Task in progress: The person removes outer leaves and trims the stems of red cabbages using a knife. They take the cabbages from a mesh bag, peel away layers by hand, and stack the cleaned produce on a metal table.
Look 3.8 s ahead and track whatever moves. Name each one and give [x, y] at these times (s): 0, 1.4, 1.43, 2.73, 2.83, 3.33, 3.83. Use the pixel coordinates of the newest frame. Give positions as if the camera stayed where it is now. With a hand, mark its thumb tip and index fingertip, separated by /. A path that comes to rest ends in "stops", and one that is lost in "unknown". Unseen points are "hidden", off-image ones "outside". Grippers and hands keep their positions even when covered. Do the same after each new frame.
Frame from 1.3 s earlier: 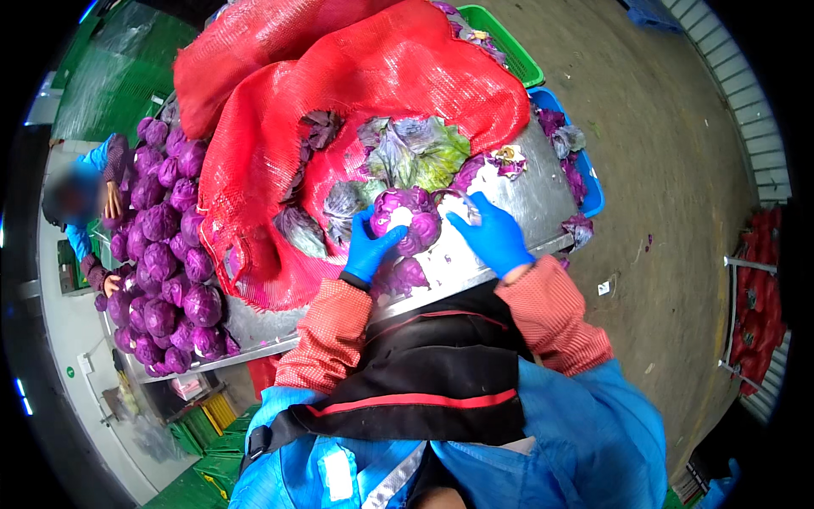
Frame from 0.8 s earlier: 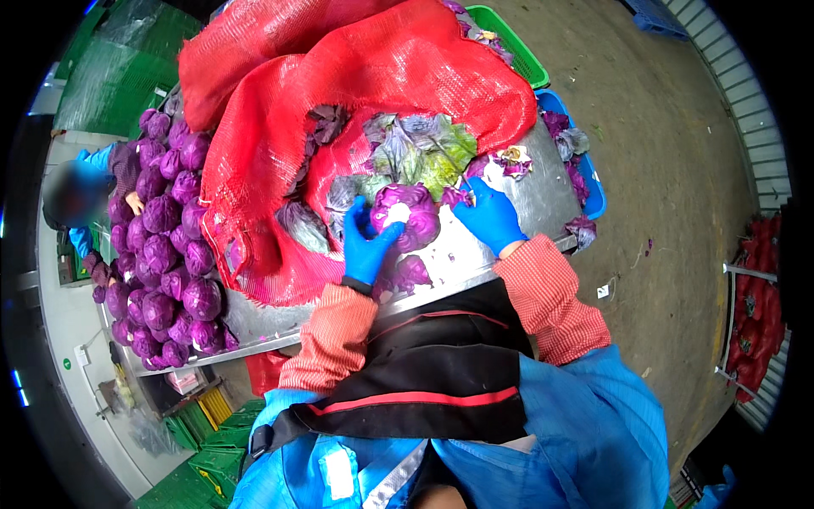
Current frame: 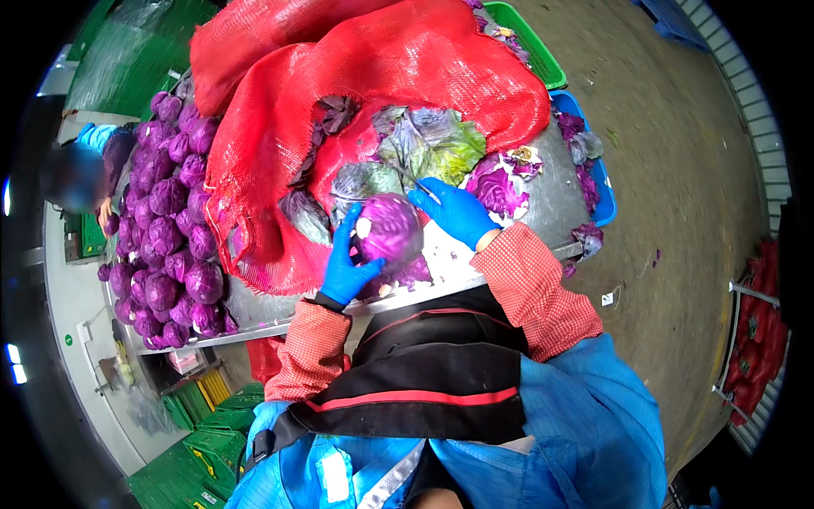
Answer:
red cabbage: [387, 230] [398, 206] [399, 204] [399, 223] stops
curved knife: [413, 182] [407, 178] [408, 178] [433, 188] [427, 192] [425, 187] [423, 183]
left hand: [382, 260]/[355, 206] [408, 210]/[366, 153] [416, 215]/[375, 153] [404, 247]/[366, 191] [405, 250]/[369, 193] [410, 240]/[366, 188] [396, 241]/[361, 188]
right hand: [413, 199]/[420, 186] [430, 188]/[440, 188] [434, 185]/[443, 186] [433, 223]/[444, 211] [419, 221]/[436, 205] [455, 240]/[461, 233] [423, 212]/[440, 190]

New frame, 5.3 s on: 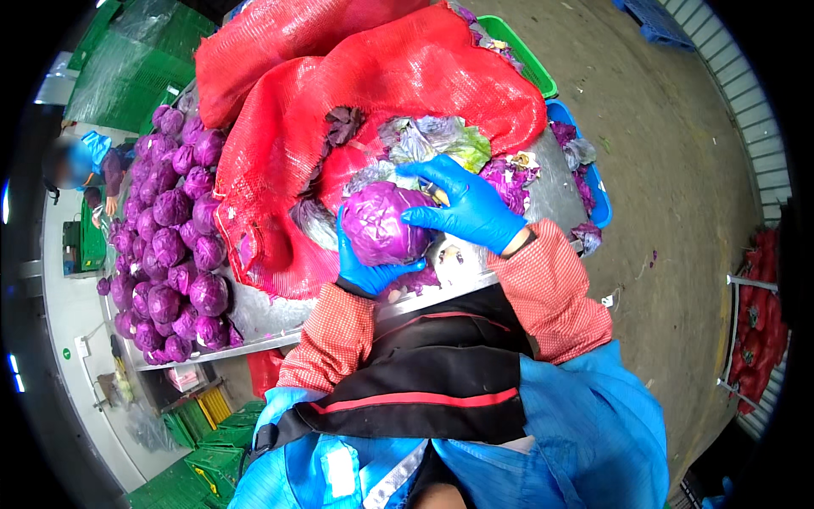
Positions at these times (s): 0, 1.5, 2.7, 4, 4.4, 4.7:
red cabbage: [387, 224] [423, 208] [419, 220] [408, 199] [410, 215] [429, 220]
curved knife: hidden [457, 153] [428, 185] [453, 174] [458, 190] [481, 180]
left hand: [345, 216]/[386, 192] [379, 233]/[409, 198] [433, 236]/[390, 201] [372, 202]/[421, 191] [361, 203]/[409, 191] [373, 198]/[424, 190]
right hand: [408, 221]/[408, 171] [466, 192]/[443, 175] [448, 203]/[456, 200] [447, 233]/[476, 175] [462, 217]/[466, 201] [459, 226]/[464, 185]

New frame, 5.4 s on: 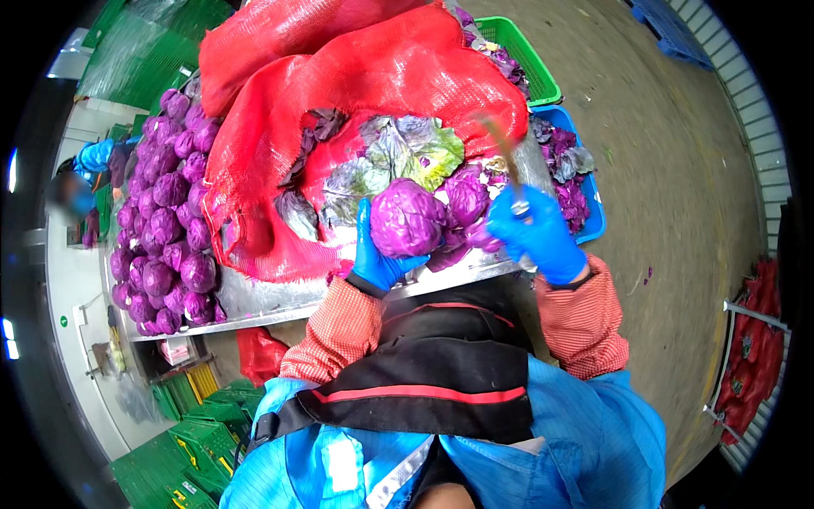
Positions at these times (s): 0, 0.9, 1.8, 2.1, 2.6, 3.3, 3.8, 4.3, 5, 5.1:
red cabbage: [407, 219] [413, 212] [300, 254] [235, 276] [170, 243] [146, 271] [146, 271] [139, 265] [134, 227] [134, 226]
curved knife: [506, 159] hidden [348, 207] hidden hidden hidden [227, 264] [215, 246] [186, 186] [181, 183]
red cabbage: hidden hidden hidden hidden hidden [164, 300] [166, 294] [156, 276] [157, 228] [157, 226]
red cabbage: hidden hidden [197, 236] [197, 236] [197, 236] [211, 276] [189, 272] [183, 258] [165, 205] [162, 202]
red cabbage: hidden hidden hidden hidden hidden [177, 271] [176, 271] [162, 248] [145, 201] [143, 199]
left hand: [361, 198]/[412, 197] [367, 200]/[424, 190] [249, 271]/[279, 240] [195, 296]/[215, 267] [156, 279]/[163, 261] [199, 301]/[177, 305] [207, 298]/[185, 295] [194, 282]/[180, 280] [173, 218]/[169, 236] [171, 215]/[170, 232]
right hand: [494, 212]/[498, 207] [469, 209]/[481, 163] [361, 238]/[357, 224] [288, 300]/[285, 290] [263, 293]/[256, 279] [248, 286]/[247, 247] [221, 290]/[227, 254] [210, 269]/[218, 234] [183, 212]/[193, 188] [179, 206]/[189, 183]

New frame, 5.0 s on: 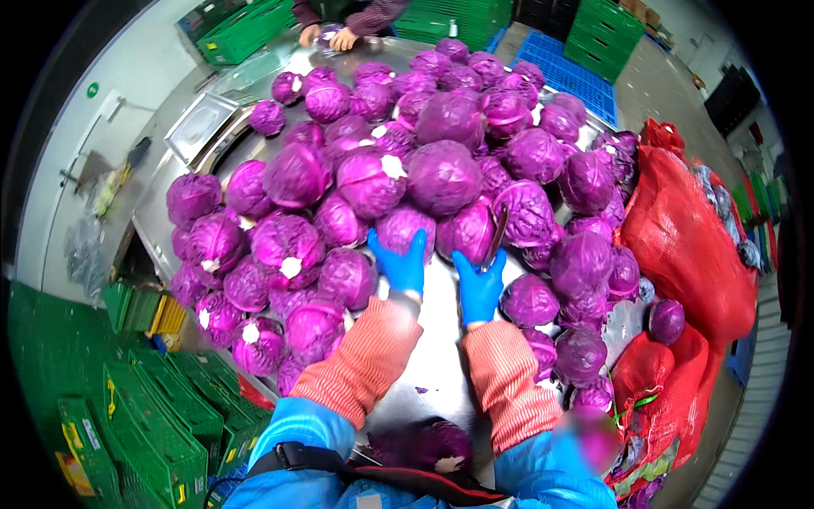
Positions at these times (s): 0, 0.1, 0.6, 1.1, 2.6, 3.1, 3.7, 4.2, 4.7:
red cabbage: [373, 182] [369, 174] [445, 165] stops
curved knife: [496, 237] [492, 219] [463, 298] [408, 291] hidden [614, 337] [600, 344] [477, 179] [513, 262]
red cabbage: [404, 233] [401, 224] [403, 212] stops
red cabbage: [593, 394] [593, 394] [593, 394] [593, 394] [593, 394] [593, 394] [503, 350] [325, 228] hidden
dark red cabbage: [580, 355] [580, 355] [580, 355] [580, 355] [580, 355] [577, 350] [558, 348] [414, 192] hidden
red cabbage: [300, 374] [300, 374] [302, 385] [327, 378] [298, 258] [305, 280] stops
red cabbage: [317, 331] [317, 331] [317, 331] [339, 335] [337, 223] [343, 228] stops
left hand: [419, 232]/[368, 229] [417, 223]/[371, 224] [344, 401]/[313, 365] [343, 399]/[316, 368] [297, 239]/[266, 217] [520, 324]/[503, 275] [502, 337]/[506, 321] [305, 200]/[338, 194] [360, 230]/[360, 204]
right hand: [456, 257]/[495, 245] [456, 241]/[495, 232] [443, 322]/[467, 290] [398, 316]/[416, 272] [360, 250]/[381, 210] [601, 345]/[607, 342] [581, 357]/[583, 342] [458, 195]/[455, 203] [512, 292]/[518, 265]

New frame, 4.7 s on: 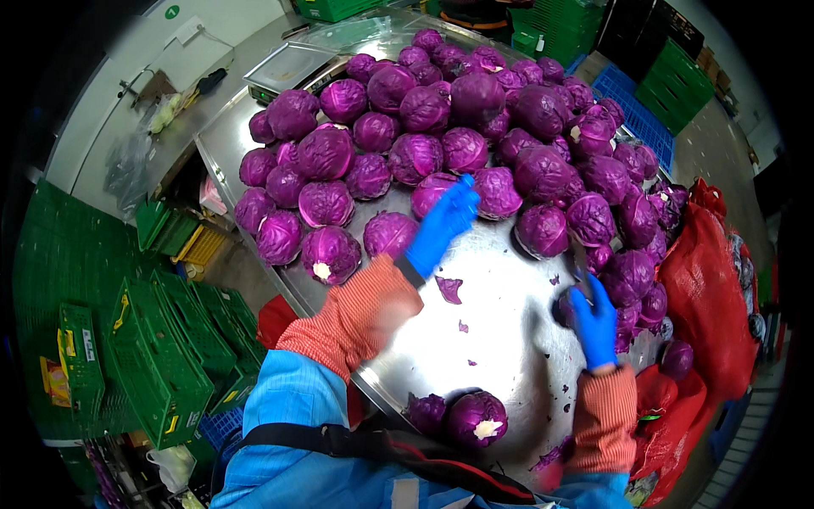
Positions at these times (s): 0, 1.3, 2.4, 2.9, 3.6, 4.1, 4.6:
curved knife: [582, 270] [588, 347] [602, 313] [586, 374] [589, 400] [575, 387] [553, 413]
red cabbage: hidden [511, 263] [541, 298] [536, 372] [555, 410] [539, 399] [549, 405]
left hand: [469, 205]/[470, 183] [490, 237]/[514, 243] [513, 258]/[555, 288] [513, 328]/[535, 336] [546, 415]/[556, 366] [531, 426]/[552, 372] [548, 421]/[561, 377]
right hand: [577, 294]/[585, 274] [569, 362]/[567, 348] [575, 344]/[595, 316] [554, 403]/[579, 371] [558, 430]/[577, 399] [563, 398]/[560, 394] [541, 440]/[547, 435]

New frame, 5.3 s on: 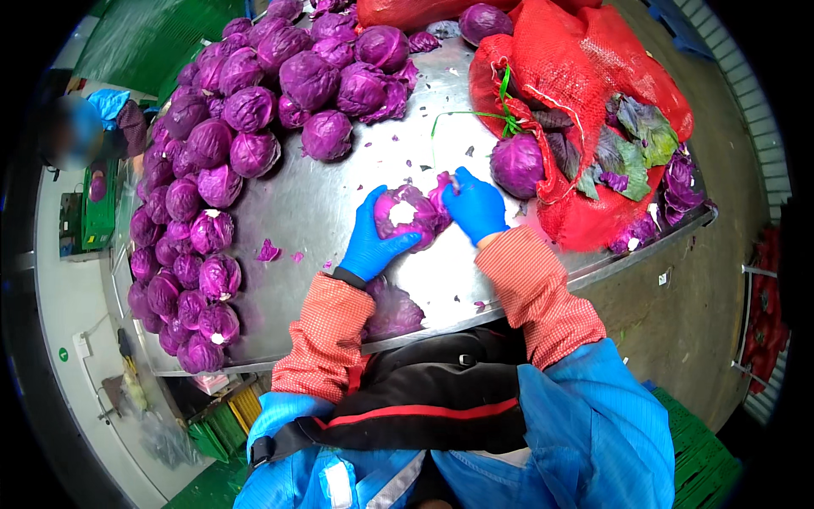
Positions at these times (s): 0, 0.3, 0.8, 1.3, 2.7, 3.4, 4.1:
curved knife: [435, 218] [439, 223] hidden hidden [420, 159] [391, 178] [443, 192]
red cabbage: [406, 218] [393, 229] [407, 233] [408, 230] [400, 226] [404, 223] [412, 228]
purple cabbage leaf: [441, 197] [431, 233] [488, 209] hidden hidden hidden hidden
left hand: [416, 238]/[382, 190] [406, 236]/[366, 200] [422, 243]/[386, 193] [423, 244]/[388, 194] [373, 227]/[381, 202] [365, 208]/[403, 196] [374, 210]/[417, 200]
right hand: [446, 186]/[454, 185] [438, 227]/[445, 228] [488, 219]/[489, 219] [452, 219]/[470, 193] [428, 196]/[437, 172] [419, 237]/[417, 192] [455, 265]/[449, 241]

